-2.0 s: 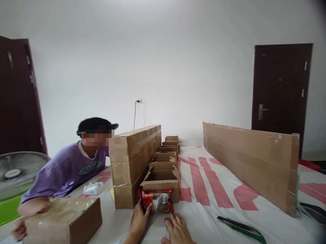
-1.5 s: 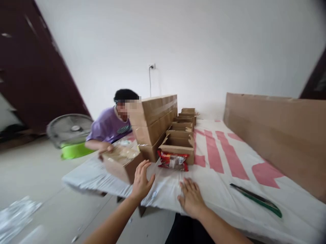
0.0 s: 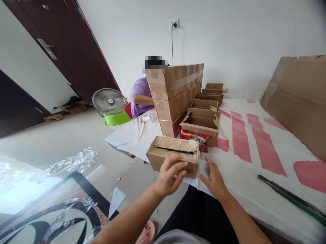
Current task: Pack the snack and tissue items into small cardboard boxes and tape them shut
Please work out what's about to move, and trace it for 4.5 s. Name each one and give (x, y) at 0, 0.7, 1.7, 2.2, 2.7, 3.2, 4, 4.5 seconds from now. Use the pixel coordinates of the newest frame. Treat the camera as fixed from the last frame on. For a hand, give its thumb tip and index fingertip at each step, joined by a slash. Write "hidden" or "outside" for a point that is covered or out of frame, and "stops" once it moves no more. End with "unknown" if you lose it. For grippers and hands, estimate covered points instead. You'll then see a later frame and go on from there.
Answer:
small taped cardboard box: (173, 155) (204, 165) (217, 170) (219, 171) (216, 170) (212, 171) (219, 171) (218, 170)
green utility knife: (294, 199) (294, 199) (294, 199) (294, 199) (282, 186) (211, 158) (267, 171) (276, 186)
left hand: (182, 168)/(185, 161) (177, 155)/(178, 144) (197, 174)/(192, 146) (193, 177)/(193, 149) stops
right hand: (198, 173)/(206, 156) (223, 180)/(234, 158) (252, 175)/(245, 164) (280, 179)/(264, 163) (281, 186)/(282, 181) (223, 161)/(213, 150) (292, 173)/(265, 164) (276, 185)/(270, 178)

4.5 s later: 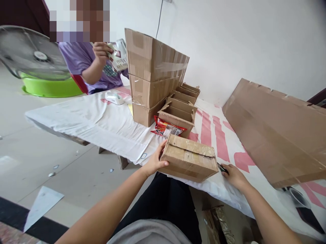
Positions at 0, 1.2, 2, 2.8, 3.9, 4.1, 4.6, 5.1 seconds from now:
green utility knife: (224, 169) (237, 180) stops
left hand: (168, 164)/(169, 138) (168, 164)/(168, 139) (168, 165)/(169, 139) (168, 164)/(169, 139) (168, 163)/(169, 140) (167, 161)/(167, 138) (192, 150)/(195, 146) (193, 150)/(194, 152)
right hand: (224, 169)/(221, 164) (192, 168)/(194, 154) (195, 169)/(198, 154) (203, 164)/(208, 155) (210, 156)/(208, 153) (208, 156)/(204, 151) (208, 158)/(205, 152) (208, 158)/(206, 153)

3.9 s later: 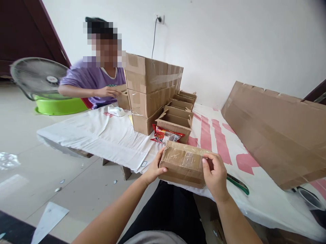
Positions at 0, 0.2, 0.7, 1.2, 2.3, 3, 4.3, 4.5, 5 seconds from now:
left hand: (166, 169)/(167, 147) (164, 167)/(165, 145) (187, 154)/(190, 150) (189, 154)/(191, 156) (190, 153)/(191, 154) (195, 154)/(191, 155) (182, 147)/(180, 149) (171, 139)/(171, 142) (152, 163)/(150, 155)

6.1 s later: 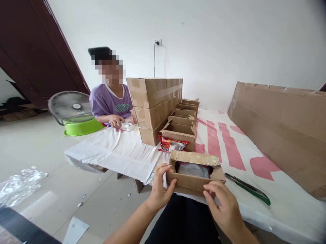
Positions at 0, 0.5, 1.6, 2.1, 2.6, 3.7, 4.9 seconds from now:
left hand: (173, 178)/(171, 167) (176, 173)/(177, 159) (179, 174)/(182, 158) (180, 172)/(184, 161) (198, 182)/(195, 169) (198, 181)/(196, 164) (212, 224)/(213, 205)
right hand: (208, 191)/(205, 189) (198, 161)/(194, 160) (195, 160)/(195, 162) (200, 163)/(197, 159) (204, 165)/(204, 160) (208, 165)/(211, 164) (217, 204)/(215, 207)

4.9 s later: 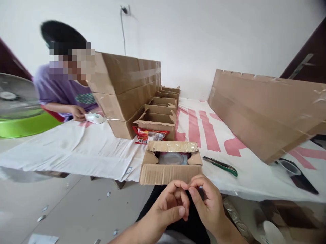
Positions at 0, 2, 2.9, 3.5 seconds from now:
left hand: (185, 210)/(188, 190) (192, 229)/(195, 224) (190, 225)/(193, 223) (190, 227)/(193, 225)
right hand: (192, 188)/(190, 191) (234, 186)/(232, 186) (222, 186)/(219, 185) (224, 186)/(218, 179)

